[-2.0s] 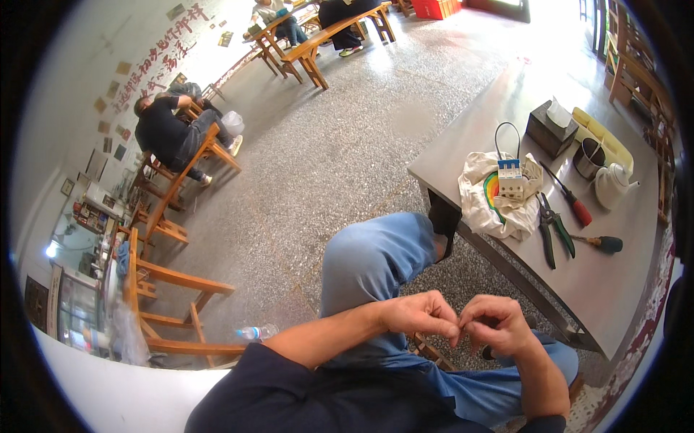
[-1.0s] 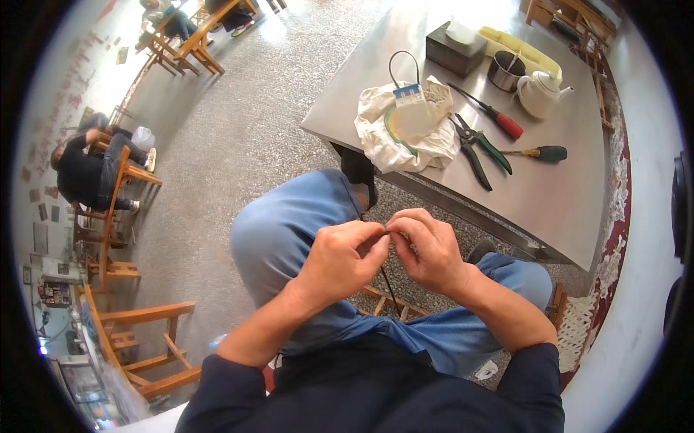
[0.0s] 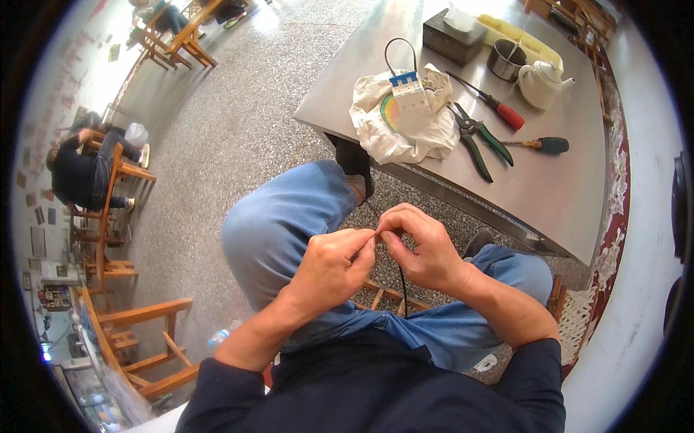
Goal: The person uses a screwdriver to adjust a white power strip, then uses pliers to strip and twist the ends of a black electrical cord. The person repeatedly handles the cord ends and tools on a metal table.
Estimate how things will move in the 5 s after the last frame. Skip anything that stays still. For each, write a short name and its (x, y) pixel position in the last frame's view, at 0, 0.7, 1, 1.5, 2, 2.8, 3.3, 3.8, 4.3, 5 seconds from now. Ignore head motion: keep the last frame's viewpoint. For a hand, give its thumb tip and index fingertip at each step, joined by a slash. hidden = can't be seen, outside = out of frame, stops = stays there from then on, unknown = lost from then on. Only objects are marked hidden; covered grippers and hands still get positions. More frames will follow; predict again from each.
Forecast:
short black electrical wire: (400, 271) (365, 237) (370, 225) (372, 217) (367, 226) (362, 243) (375, 232) (378, 232) (391, 230) (418, 188)
left hand: (373, 243)/(373, 238) (370, 243)/(374, 234) (374, 244)/(376, 234) (374, 237)/(378, 244) (375, 241)/(377, 250) (373, 239)/(378, 257) (376, 244)/(381, 260) (381, 252)/(382, 269) (380, 258)/(379, 274) (395, 196)/(391, 196)
right hand: (385, 236)/(386, 228) (385, 239)/(383, 227) (387, 240)/(385, 229) (384, 240)/(386, 234) (381, 246)/(382, 237) (386, 251)/(386, 246) (385, 255)/(391, 252) (388, 250)/(393, 249) (462, 152)/(463, 161) (481, 136)/(481, 137)

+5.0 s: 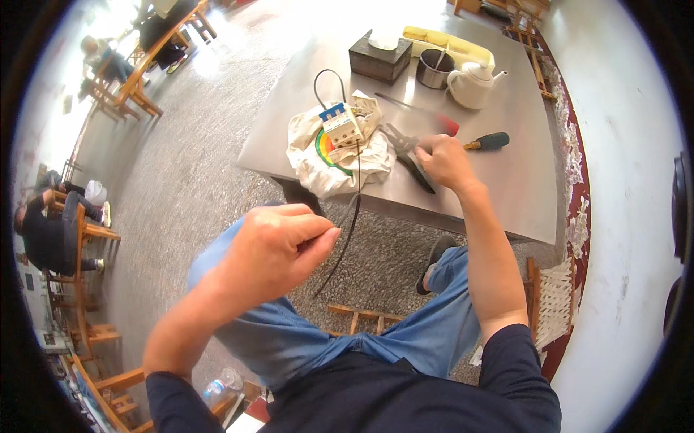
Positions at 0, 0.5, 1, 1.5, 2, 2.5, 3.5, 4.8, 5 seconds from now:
short black electrical wire: (354, 222) (391, 194) (375, 219) (374, 241) (381, 228) (391, 211) (385, 205) (379, 219) (361, 227)
left hand: (333, 234)/(330, 235) (363, 207)/(357, 210) (377, 212)/(372, 216) (388, 195)/(393, 184) (377, 170)/(390, 173) (399, 204)/(401, 217) (381, 212)/(379, 219) (364, 227)/(370, 219) (367, 215)/(363, 225)
right hand: (418, 150)/(418, 151) (474, 160)/(474, 159) (394, 211)/(389, 199) (391, 205)/(394, 196) (416, 187)/(421, 166) (419, 180)/(408, 177) (399, 200)/(394, 199) (393, 212)/(387, 217) (399, 187)/(388, 185)

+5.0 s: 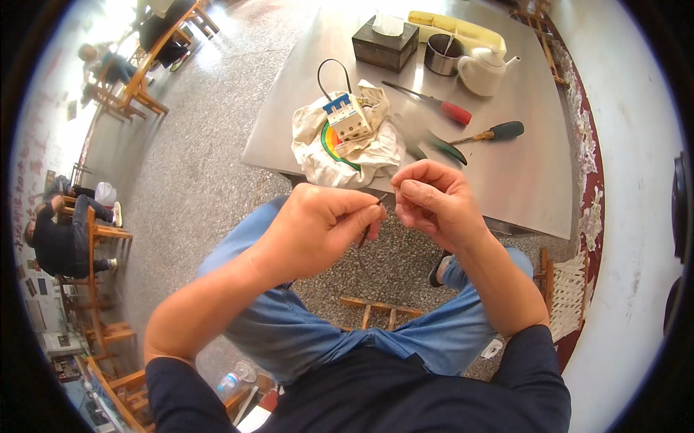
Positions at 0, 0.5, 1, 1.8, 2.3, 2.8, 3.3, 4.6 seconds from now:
short black electrical wire: (368, 228) (367, 234) (368, 241) (364, 242) (361, 243) (357, 244) (387, 214) (375, 245)
left hand: (375, 215)/(370, 226) (377, 216)/(378, 234) (376, 230)/(372, 242) (376, 222)/(375, 237) (373, 220)/(371, 238) (372, 225)/(375, 238) (377, 220)/(365, 226) (365, 254)/(365, 252)
right hand: (408, 185)/(396, 182) (394, 198)/(384, 199) (397, 209)/(390, 211) (393, 208)/(389, 208) (388, 209)/(385, 210) (387, 213)/(381, 215) (398, 205)/(395, 206) (383, 247)/(383, 243)

